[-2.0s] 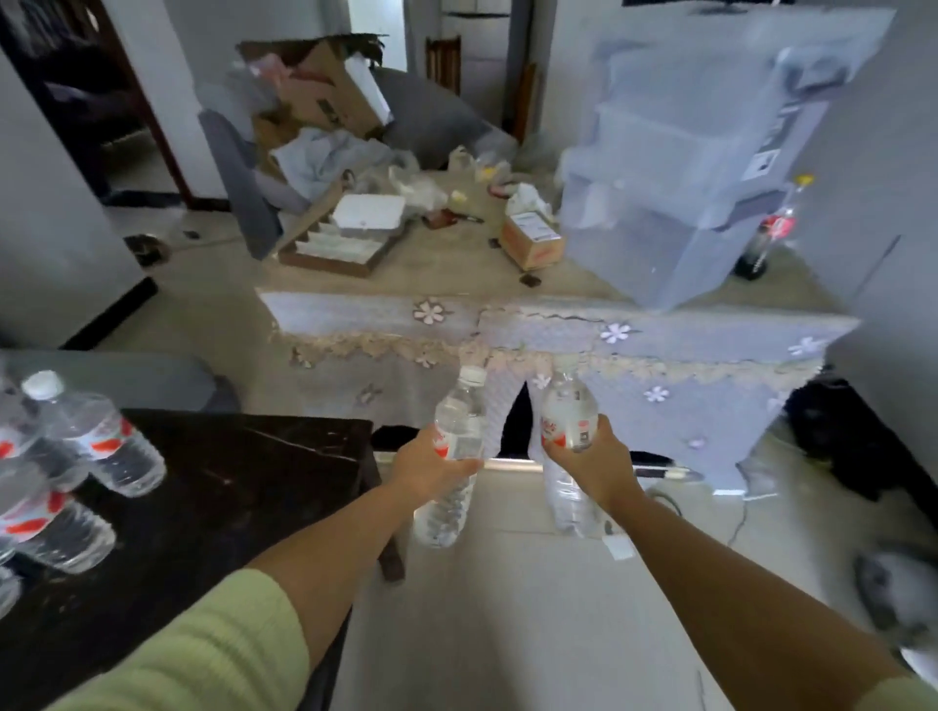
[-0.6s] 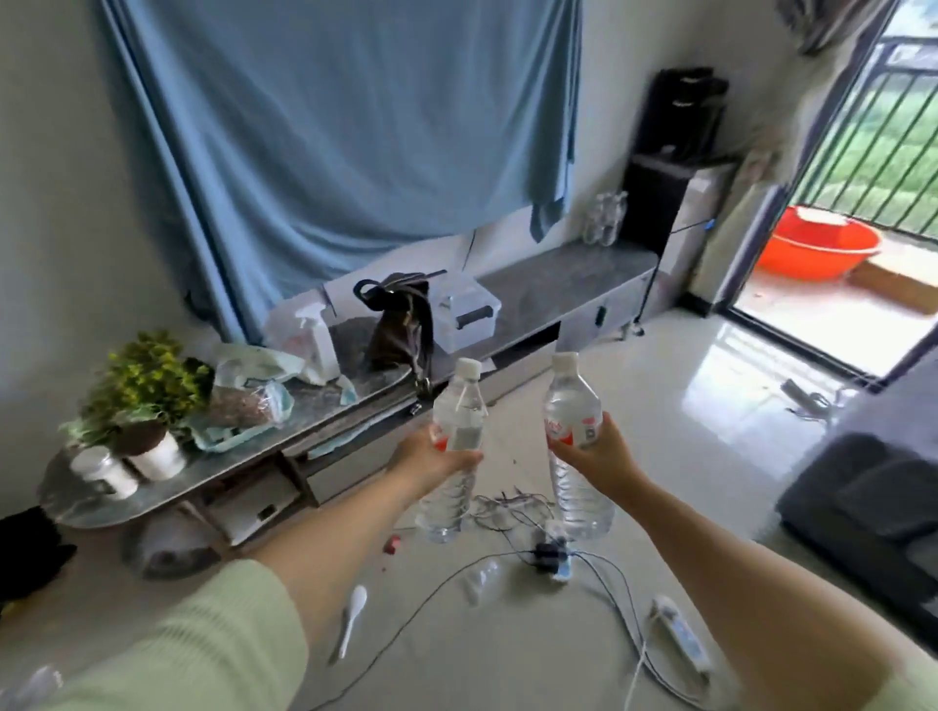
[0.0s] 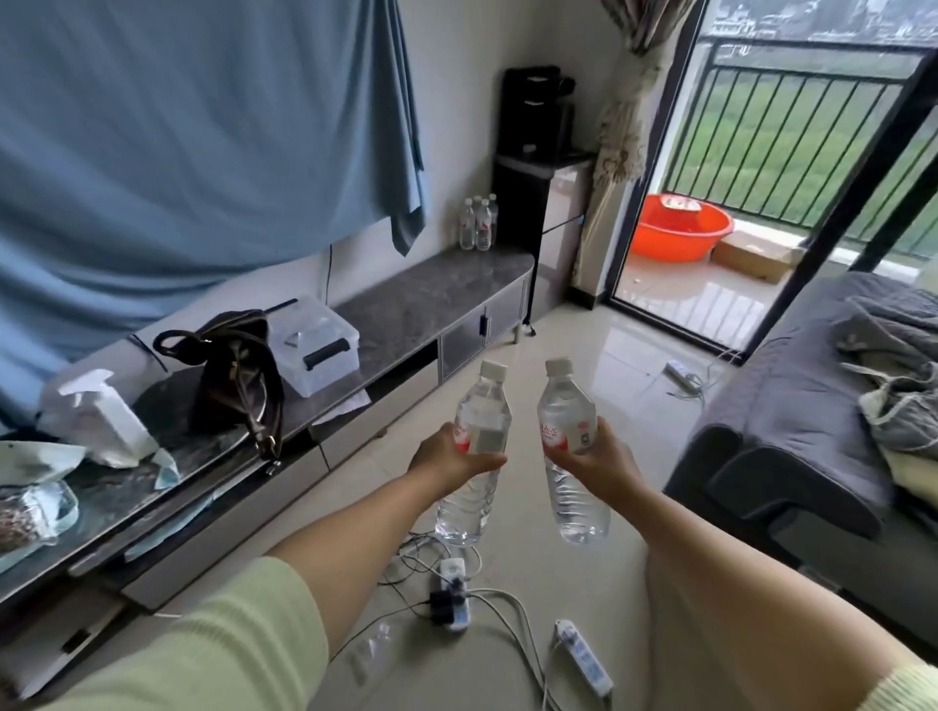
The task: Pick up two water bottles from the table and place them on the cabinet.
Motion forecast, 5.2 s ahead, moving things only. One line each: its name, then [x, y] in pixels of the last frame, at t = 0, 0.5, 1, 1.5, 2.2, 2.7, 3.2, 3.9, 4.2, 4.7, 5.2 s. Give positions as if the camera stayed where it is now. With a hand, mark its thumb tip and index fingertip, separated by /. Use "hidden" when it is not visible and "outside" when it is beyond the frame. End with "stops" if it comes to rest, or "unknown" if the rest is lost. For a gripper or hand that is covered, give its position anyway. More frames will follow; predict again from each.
clear water bottle with red label: [475, 454] [493, 373] [516, 312] [543, 255] [488, 212] [471, 213] [458, 232] stops
clear water bottle with red label: [572, 452] [574, 379] [585, 316] [598, 249] [542, 203] [517, 201] [502, 220] stops
left hand: [507, 456]/[470, 438] [523, 366]/[498, 359] [542, 304]/[523, 305] [560, 251]/[553, 246] [501, 206]/[492, 203] [484, 205]/[470, 209] [469, 228]/[456, 231] [468, 231]/[451, 230] [464, 209]/[442, 208] [465, 145]/[448, 142] [469, 142]/[458, 137]
right hand: [543, 443]/[568, 433] [551, 368]/[573, 364] [567, 306]/[583, 307] [585, 244]/[596, 244] [534, 204]/[538, 202] [507, 200]/[516, 200] [497, 222]/[503, 219] [497, 229]/[508, 225] [500, 208]/[513, 204] [492, 149]/[501, 145] [483, 141]/[484, 136]

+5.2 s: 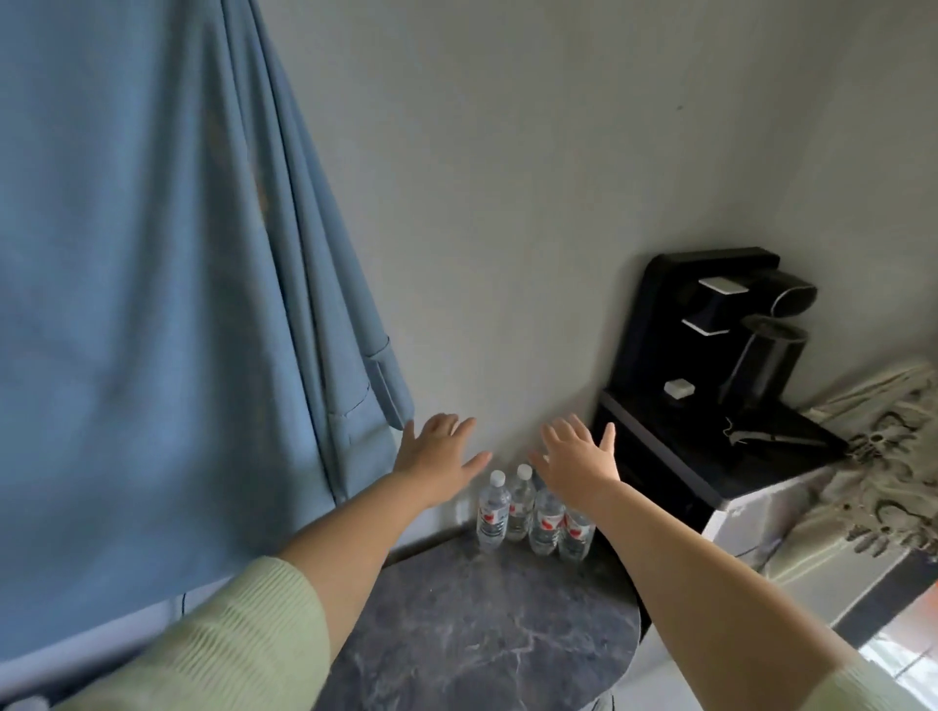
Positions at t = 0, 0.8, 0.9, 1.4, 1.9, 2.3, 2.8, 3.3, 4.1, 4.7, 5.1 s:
left hand: [485, 448]/[471, 415] outside/[229, 691] outside unknown
right hand: [530, 445]/[541, 418] [362, 619]/[341, 570] outside/[266, 649] unknown

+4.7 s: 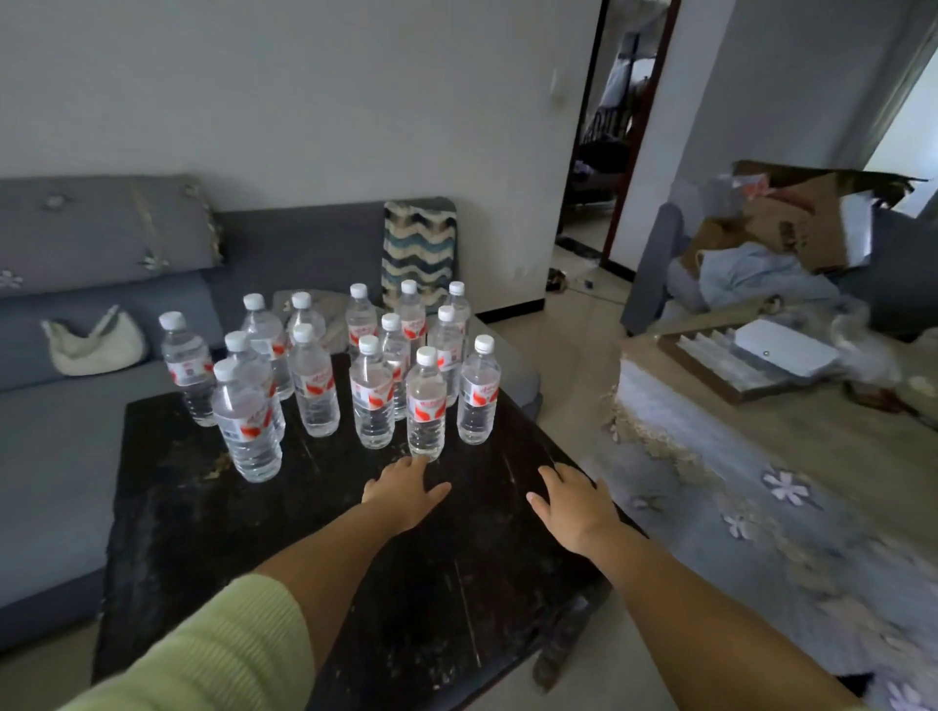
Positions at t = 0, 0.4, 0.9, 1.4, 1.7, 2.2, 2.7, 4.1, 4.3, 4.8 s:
clear water bottle with red label: [427, 406] [427, 406] [428, 389] [436, 397] [445, 425] [534, 472] [890, 682] hidden hidden hidden
clear water bottle with red label: [478, 391] [478, 391] [467, 377] [476, 385] [498, 413] [633, 506] outside hidden hidden hidden
left hand: [449, 481]/[426, 451] [442, 441]/[411, 431] [451, 404]/[417, 388] [456, 412]/[423, 397] [463, 441]/[433, 419] [548, 492]/[530, 465] outside/[878, 683] unknown
right hand: [531, 485]/[543, 461] [497, 439]/[515, 417] [454, 402]/[464, 374] [462, 406]/[473, 382] [480, 433]/[499, 409] [607, 514]/[634, 504] outside unknown

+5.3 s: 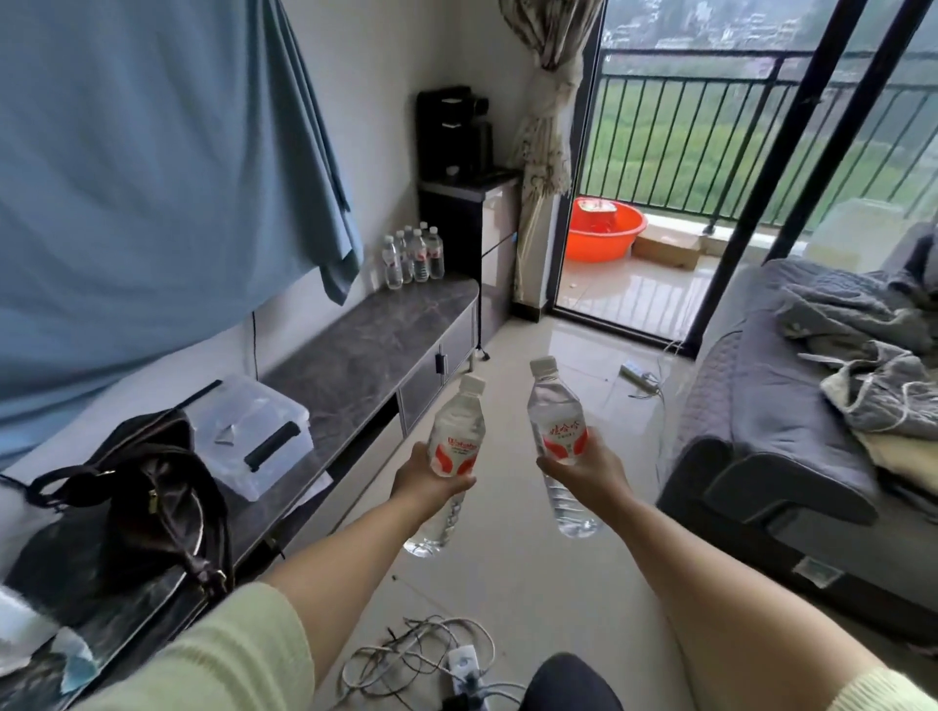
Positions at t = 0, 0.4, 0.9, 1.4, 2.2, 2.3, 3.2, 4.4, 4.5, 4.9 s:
clear water bottle with red label: [448, 465] [478, 367] [507, 298] [458, 251] [425, 235] [426, 236] [415, 269] [417, 259] stops
clear water bottle with red label: [563, 447] [571, 365] [576, 277] [518, 237] [474, 222] [472, 222] [434, 268] stops
left hand: [476, 476]/[443, 458] [507, 373]/[481, 369] [527, 302]/[509, 300] [472, 252]/[459, 250] [437, 233]/[422, 236] [437, 235]/[422, 236] [422, 270]/[407, 270] [400, 172]/[389, 175] [396, 162]/[385, 163] [396, 146]/[382, 141]
right hand: [538, 461]/[563, 441] [552, 376]/[572, 363] [561, 281]/[571, 279] [507, 242]/[515, 237] [467, 226]/[474, 223] [465, 227]/[471, 225] [426, 271]/[433, 266] [423, 177]/[424, 177] [418, 165]/[416, 164] [403, 148]/[399, 141]

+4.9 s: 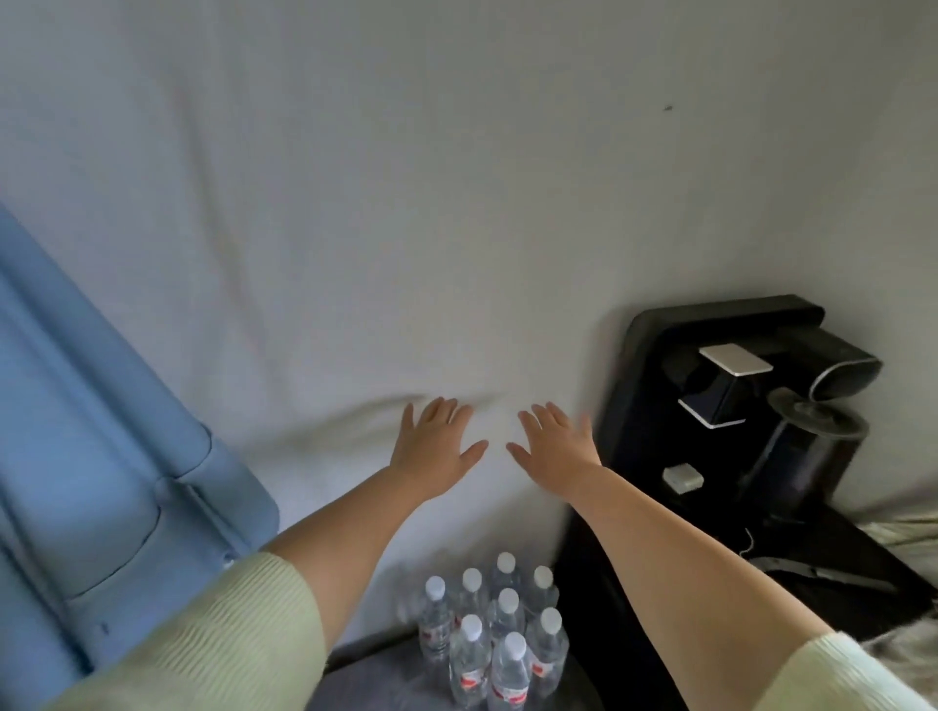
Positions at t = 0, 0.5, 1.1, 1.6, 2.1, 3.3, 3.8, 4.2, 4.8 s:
left hand: [482, 437]/[467, 403] [448, 526]/[416, 492] outside unknown
right hand: [511, 439]/[521, 406] [497, 486]/[492, 450] outside unknown

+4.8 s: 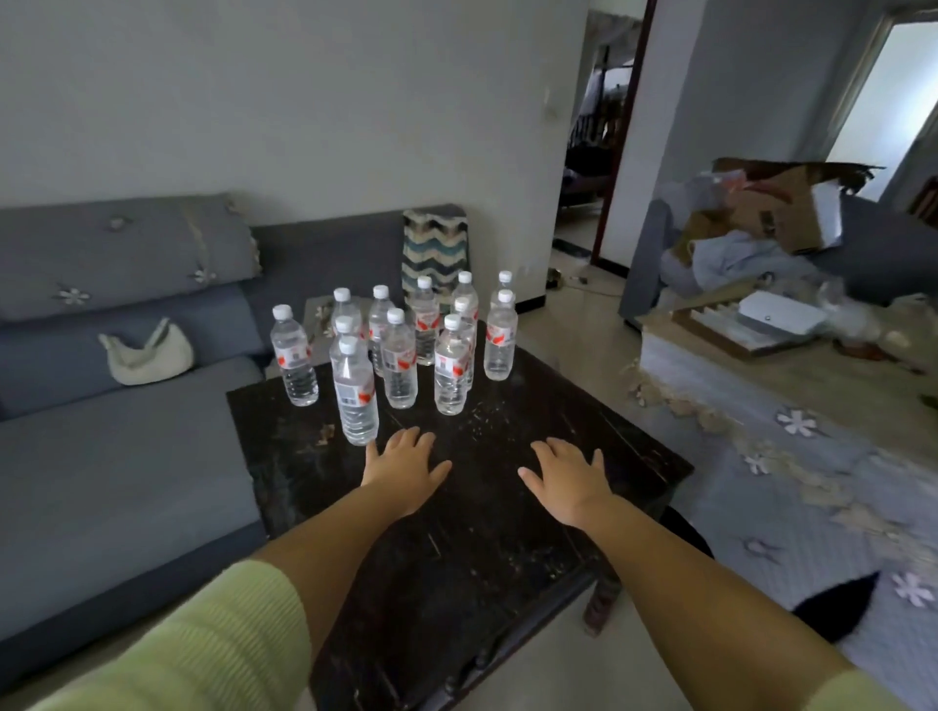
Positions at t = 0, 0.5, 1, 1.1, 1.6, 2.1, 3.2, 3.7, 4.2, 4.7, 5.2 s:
clear water bottle with red label: [355, 393] [355, 393] [355, 388] [354, 387] [378, 408] [410, 464] outside outside hidden hidden hidden
clear water bottle with red label: [450, 367] [450, 367] [452, 360] [451, 360] [462, 379] [505, 446] outside hidden hidden hidden hidden
left hand: [448, 456]/[429, 426] [389, 434]/[351, 434] [380, 383]/[333, 379] [379, 381]/[333, 381] [399, 407]/[359, 399] [433, 459]/[400, 446] outside unknown
right hand: [522, 463]/[534, 439] [466, 411]/[477, 388] [435, 379]/[460, 358] [433, 378]/[459, 358] [448, 396]/[468, 378] [487, 455]/[512, 443] outside unknown

